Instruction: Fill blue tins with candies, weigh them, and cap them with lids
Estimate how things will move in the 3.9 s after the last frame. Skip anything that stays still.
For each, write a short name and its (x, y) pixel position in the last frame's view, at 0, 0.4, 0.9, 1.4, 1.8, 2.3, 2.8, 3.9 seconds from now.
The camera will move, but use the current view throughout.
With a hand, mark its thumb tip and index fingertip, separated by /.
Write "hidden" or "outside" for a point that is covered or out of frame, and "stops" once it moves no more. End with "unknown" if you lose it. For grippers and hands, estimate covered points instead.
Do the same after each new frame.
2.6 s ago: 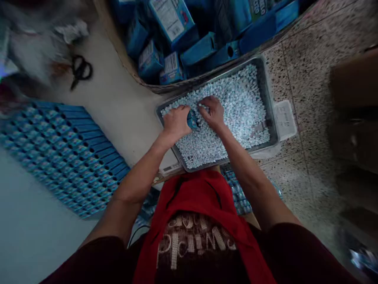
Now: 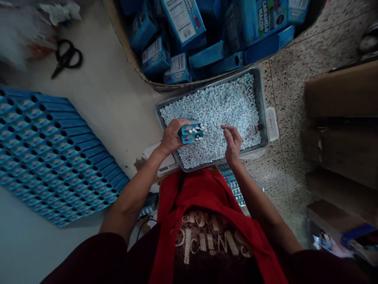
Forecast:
pair of blue candy tins: (191, 133) (179, 130) (140, 124) (119, 110) stops
pair of blue candy tins: (184, 19) (184, 19) (184, 19) (188, 22) (183, 54) (192, 93) (191, 102) (162, 125)
left hand: (196, 140)/(189, 124) (187, 141)/(176, 122) (151, 131)/(133, 118) (132, 115)/(88, 99) (159, 68)/(162, 51) (189, 94)/(178, 78) (187, 99)/(171, 90) (175, 134)/(158, 121)
right hand: (224, 129)/(221, 129) (209, 130)/(214, 120) (207, 111)/(208, 102) (177, 30)/(195, 2) (185, 68)/(191, 5) (200, 117)/(198, 74) (219, 113)/(217, 108) (213, 141)/(212, 140)

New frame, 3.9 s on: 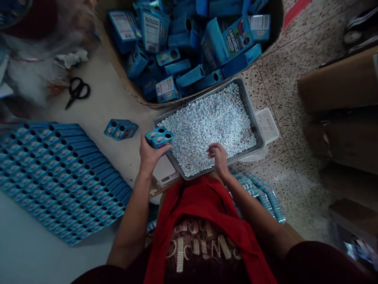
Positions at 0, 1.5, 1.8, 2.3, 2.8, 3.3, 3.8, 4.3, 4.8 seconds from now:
pair of blue candy tins: (159, 138) (191, 135) (190, 136) (183, 137) (189, 132) (187, 136) (186, 137) (180, 137) (176, 140)
handful of white candies: hidden (215, 131) (204, 137) (206, 133) (208, 131) (213, 128) (203, 134) (200, 133) (197, 132)
left hand: (172, 145)/(155, 135) (198, 143)/(188, 127) (198, 144)/(188, 128) (180, 145)/(181, 134) (198, 142)/(192, 123) (194, 144)/(184, 128) (196, 145)/(181, 127) (183, 143)/(177, 130) (178, 147)/(171, 133)
right hand: (208, 147)/(207, 147) (229, 113)/(206, 118) (206, 131)/(190, 134) (216, 131)/(220, 122) (226, 116)/(216, 125) (224, 113)/(211, 113) (208, 122)/(199, 132) (215, 133)/(214, 135) (191, 123)/(196, 116)

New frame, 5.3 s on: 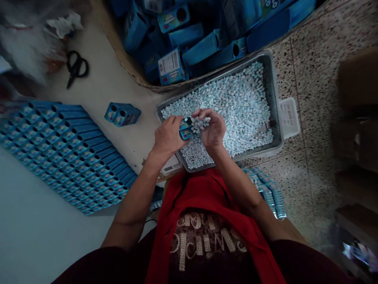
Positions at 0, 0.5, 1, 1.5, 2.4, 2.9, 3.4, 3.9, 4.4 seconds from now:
pair of blue candy tins: (187, 129) (188, 127) (178, 126) (137, 106) (140, 96) stops
pair of blue candy tins: hidden hidden (201, 49) (201, 49) (193, 40) (172, 15) (186, 92) (178, 101) (177, 133)
left hand: (185, 137)/(185, 122) (193, 133)/(187, 115) (188, 135)/(175, 117) (149, 109)/(123, 103) (175, 43)/(179, 24) (169, 46)/(155, 16) (205, 117)/(168, 68) (195, 115)/(163, 84) (190, 146)/(172, 120)
right hand: (210, 109)/(197, 119) (220, 129)/(213, 126) (204, 125)/(207, 124) (221, 69)/(217, 38) (206, 62)/(200, 28) (185, 30)/outside (211, 79)/(191, 60) (191, 102)/(190, 83) (182, 153)/(179, 111)

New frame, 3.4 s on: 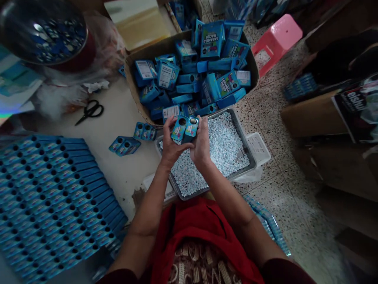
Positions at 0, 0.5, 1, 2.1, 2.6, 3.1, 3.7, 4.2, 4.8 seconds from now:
pair of blue candy tins: (185, 129) (181, 135) (178, 157) (181, 156) (196, 148) (193, 150) (181, 156) (195, 154) (192, 155)
handful of white candies: hidden hidden hidden hidden (213, 142) (212, 146) hidden hidden (216, 152)
left hand: (197, 145)/(173, 116) (190, 144)/(170, 124) (186, 168)/(171, 148) (181, 164)/(175, 154) (198, 156)/(192, 141) (196, 159)/(190, 145) (180, 163)/(178, 148) (189, 159)/(192, 152) (194, 161)/(193, 148)
right hand: (200, 123)/(187, 112) (189, 135)/(187, 124) (182, 172)/(178, 142) (184, 148)/(182, 143) (219, 131)/(208, 134) (224, 137)/(205, 140) (214, 171)/(216, 157) (207, 154)/(208, 148) (224, 140)/(218, 142)

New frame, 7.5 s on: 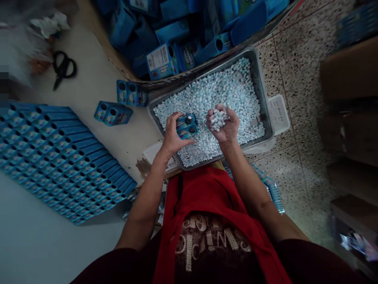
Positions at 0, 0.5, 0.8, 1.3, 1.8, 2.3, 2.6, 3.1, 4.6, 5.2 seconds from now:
pair of blue candy tins: (187, 126) (194, 123) (181, 120) (184, 119) (129, 138) (125, 137) stops
pair of blue candy tins: (167, 61) (167, 61) (167, 61) (167, 61) (167, 61) (168, 57) (157, 49) (169, 93) (196, 119) (192, 125)
handful of white candies: (218, 119) (203, 122) (215, 115) hidden hidden hidden hidden hidden hidden (222, 119)
left hand: (192, 137)/(183, 116) (193, 133)/(192, 119) (180, 128)/(179, 111) (186, 127)/(180, 109) (138, 138)/(120, 137) (182, 74)/(162, 51) (156, 67)/(147, 46) (168, 90)/(155, 78) (190, 128)/(188, 115) (198, 136)/(190, 117)
right hand: (227, 104)/(216, 110) (211, 94)/(205, 115) (225, 94)/(213, 107) (204, 106)/(202, 104) (189, 60)/(184, 55) (174, 55)/(179, 54) (168, 54)/(173, 38) (197, 114)/(197, 96) (209, 105)/(203, 104) (235, 96)/(219, 105)

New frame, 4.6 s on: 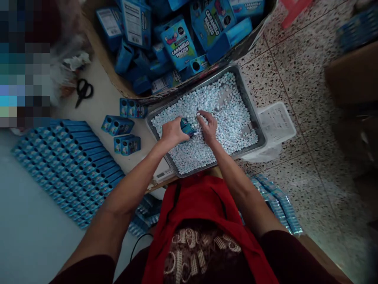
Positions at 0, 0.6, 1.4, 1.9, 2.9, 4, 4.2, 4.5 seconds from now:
pair of blue candy tins: (187, 128) (180, 134) (176, 133) (183, 133) (171, 132) (169, 139) (163, 139) (161, 140)
handful of white candies: hidden (203, 127) hidden hidden (193, 121) hidden hidden hidden
left hand: (185, 137)/(182, 125) (190, 144)/(181, 126) (184, 140)/(180, 124) (179, 142)/(181, 129) (182, 141)/(172, 125) (181, 148)/(170, 131) (177, 148)/(164, 132) (177, 147)/(163, 132)
right hand: (198, 115)/(195, 114) (210, 106)/(201, 114) (191, 125)/(179, 133) (192, 128)/(195, 120) (204, 98)/(190, 113) (197, 109)/(202, 113) (182, 105)/(188, 100) (184, 120)/(188, 118)

